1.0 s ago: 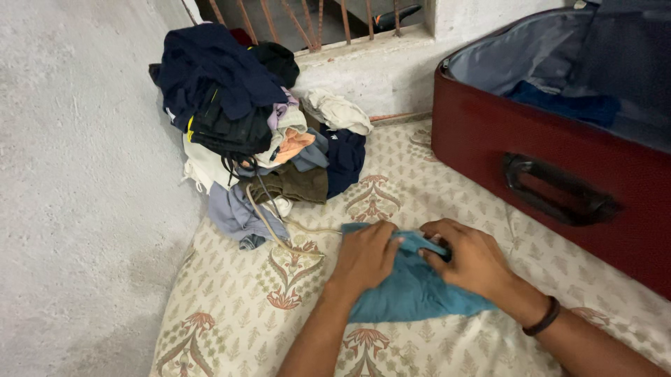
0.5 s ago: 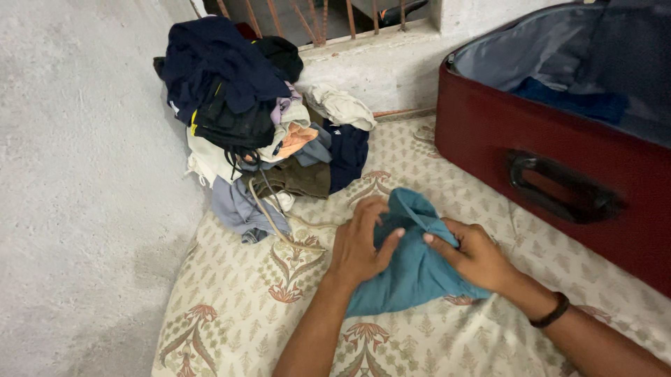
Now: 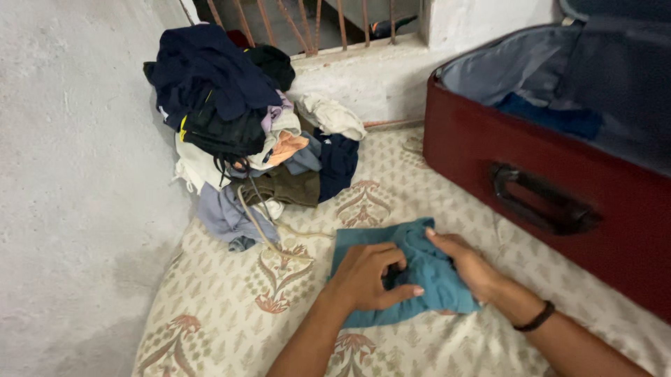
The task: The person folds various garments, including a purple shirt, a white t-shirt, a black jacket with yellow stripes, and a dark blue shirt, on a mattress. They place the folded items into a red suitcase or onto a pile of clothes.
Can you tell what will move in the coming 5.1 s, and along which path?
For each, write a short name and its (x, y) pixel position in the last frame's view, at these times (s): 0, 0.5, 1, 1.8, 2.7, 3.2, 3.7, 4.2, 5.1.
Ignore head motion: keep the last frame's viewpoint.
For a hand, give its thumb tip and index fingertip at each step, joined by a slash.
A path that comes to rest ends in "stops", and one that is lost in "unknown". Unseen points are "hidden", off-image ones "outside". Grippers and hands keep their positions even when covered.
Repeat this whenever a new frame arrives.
teal garment: (411, 272) (410, 277) (409, 271) (411, 273) (387, 267) (380, 283) (401, 279) (397, 294) (419, 261)
left hand: (421, 296)/(397, 274) (411, 291)/(401, 273) (394, 256)/(393, 251) (405, 275)/(395, 267) (285, 221)/(305, 241) (342, 220)/(333, 232) (370, 241)/(362, 254) (391, 269)/(387, 268) (383, 254)/(380, 242)
right hand: (429, 228)/(411, 253) (413, 248)/(404, 264) (429, 231)/(410, 251) (431, 233)/(412, 246) (463, 208)/(451, 217) (396, 294)/(387, 270) (447, 223)/(445, 225) (418, 261)/(413, 242) (473, 221)/(477, 205)

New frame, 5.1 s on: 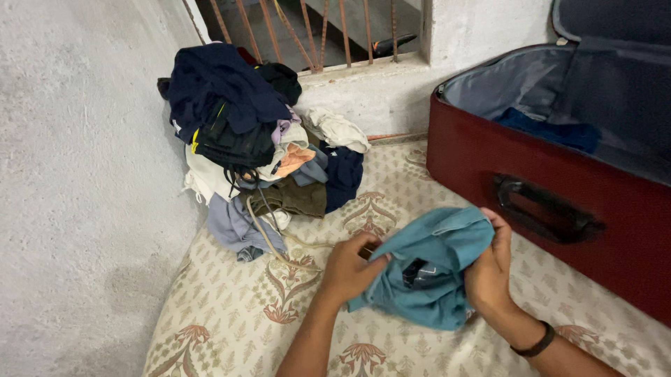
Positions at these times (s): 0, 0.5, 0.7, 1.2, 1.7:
teal garment: (425, 268) (402, 267) (412, 283) (407, 285) (402, 287)
left hand: (390, 260)/(386, 248) (367, 236)/(382, 236) (390, 303)/(408, 263) (391, 291)/(400, 273) (390, 281)/(392, 257)
right hand: (478, 229)/(481, 213) (436, 275)/(434, 240) (424, 287)/(409, 242) (423, 281)/(415, 261) (412, 279)/(412, 266)

